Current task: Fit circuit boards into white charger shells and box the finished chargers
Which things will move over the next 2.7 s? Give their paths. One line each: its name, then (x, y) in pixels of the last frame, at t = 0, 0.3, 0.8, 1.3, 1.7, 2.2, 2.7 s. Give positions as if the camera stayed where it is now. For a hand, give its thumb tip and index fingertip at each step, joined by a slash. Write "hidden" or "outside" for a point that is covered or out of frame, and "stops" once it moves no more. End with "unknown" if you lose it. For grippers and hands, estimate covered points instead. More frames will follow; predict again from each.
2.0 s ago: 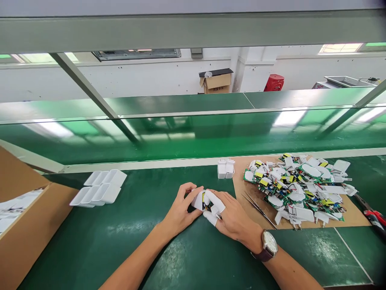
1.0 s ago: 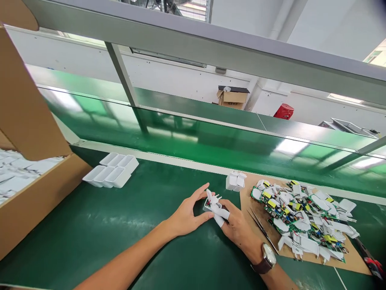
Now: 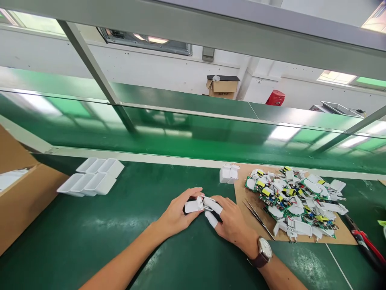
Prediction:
white charger shell: (202, 205) (203, 204) (204, 205) (204, 204) (209, 196) (208, 206) (205, 207)
left hand: (200, 208)/(202, 191) (200, 208)/(202, 190) (209, 221)/(200, 186) (209, 221)/(201, 191) (203, 210)/(200, 187) (201, 204)/(201, 203) (207, 217)/(213, 217)
right hand: (211, 211)/(203, 199) (211, 211)/(204, 201) (210, 205)/(204, 200) (210, 205)/(202, 207) (212, 203)/(213, 193) (206, 222)/(208, 190) (204, 223)/(208, 188)

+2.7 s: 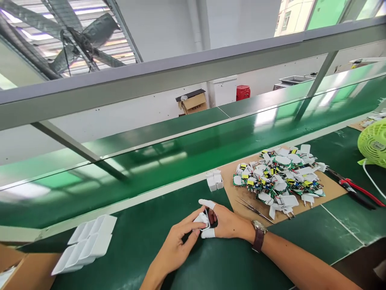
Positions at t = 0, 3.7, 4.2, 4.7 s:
white charger shell: (204, 221) (203, 186) stops
left hand: (200, 231)/(207, 228) (125, 220)/(116, 226) unknown

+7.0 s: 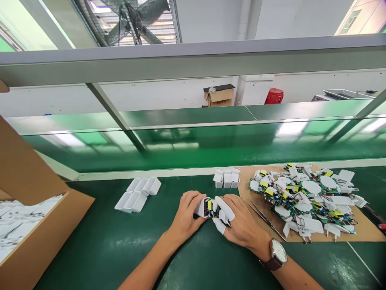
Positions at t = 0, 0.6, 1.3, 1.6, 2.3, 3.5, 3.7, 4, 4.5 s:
white charger shell: (201, 207) (201, 207) (203, 208) (203, 209) (207, 209) (211, 209) (212, 209) (213, 209) (213, 213)
left hand: (206, 210)/(206, 196) (206, 210)/(207, 198) (208, 211)/(207, 198) (208, 213)/(208, 198) (208, 216)/(201, 187) (204, 211)/(205, 211) (204, 211)/(204, 212) (204, 211)/(204, 211) (215, 225)/(205, 199)
right hand: (221, 216)/(212, 198) (221, 216)/(213, 197) (222, 215)/(214, 195) (219, 217)/(212, 198) (217, 215)/(207, 207) (216, 216)/(210, 209) (215, 217)/(211, 208) (215, 217)/(209, 210) (217, 205)/(212, 209)

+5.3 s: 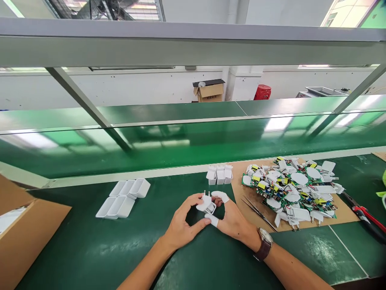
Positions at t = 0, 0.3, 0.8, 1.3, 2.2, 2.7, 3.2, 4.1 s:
white charger shell: (208, 208) (206, 206) (208, 204) (206, 209) (208, 206) (208, 211) (209, 209) (201, 177)
left hand: (206, 218)/(203, 203) (207, 217)/(199, 195) (205, 216)/(197, 191) (206, 216)/(197, 195) (209, 221)/(203, 212) (206, 223)/(205, 214) (207, 216)/(211, 212) (203, 181)/(198, 174)
right hand: (209, 214)/(210, 196) (212, 210)/(207, 204) (212, 211)/(204, 206) (211, 201)/(206, 203) (209, 216)/(213, 195) (205, 223)/(207, 191) (207, 223)/(207, 190) (234, 187)/(232, 174)

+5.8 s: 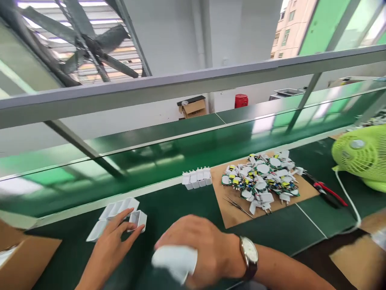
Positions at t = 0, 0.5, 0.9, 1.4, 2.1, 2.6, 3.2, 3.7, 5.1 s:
white charger shell: (138, 220) (180, 207) (182, 209) (180, 209) (177, 208) (174, 211) (177, 214) (178, 215) (182, 211)
circuit board with plug cap: hidden hidden (235, 180) (199, 213) (198, 214) (192, 196) (181, 210) (182, 211) hidden
left hand: (140, 225)/(135, 231) (187, 211)/(182, 200) (186, 215)/(180, 196) (183, 216)/(178, 196) (180, 216)/(176, 195) (182, 219)/(171, 193) (183, 215)/(178, 205) (184, 215)/(180, 205) (187, 218)/(186, 200)
right hand: (171, 268)/(152, 258) (202, 256)/(199, 243) (240, 184)/(235, 178) (198, 224)/(194, 203) (210, 217)/(194, 206) (199, 202)/(193, 187) (194, 217)/(181, 202) (195, 218)/(181, 203) (193, 212)/(181, 206)

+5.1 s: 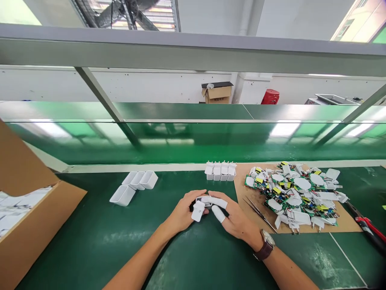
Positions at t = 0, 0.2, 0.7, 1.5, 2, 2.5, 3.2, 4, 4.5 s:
left hand: (206, 212)/(207, 192) (203, 209)/(201, 185) (205, 208)/(197, 180) (203, 206)/(199, 184) (202, 206)/(199, 183) (200, 205)/(199, 184) (208, 217)/(203, 191) (203, 203)/(198, 180) (206, 218)/(207, 209)
right hand: (216, 209)/(206, 199) (209, 213)/(200, 201) (210, 210)/(200, 201) (212, 209)/(205, 203) (211, 207)/(203, 199) (211, 206)/(203, 200) (210, 200)/(207, 197) (202, 220)/(208, 187) (203, 220)/(206, 187)

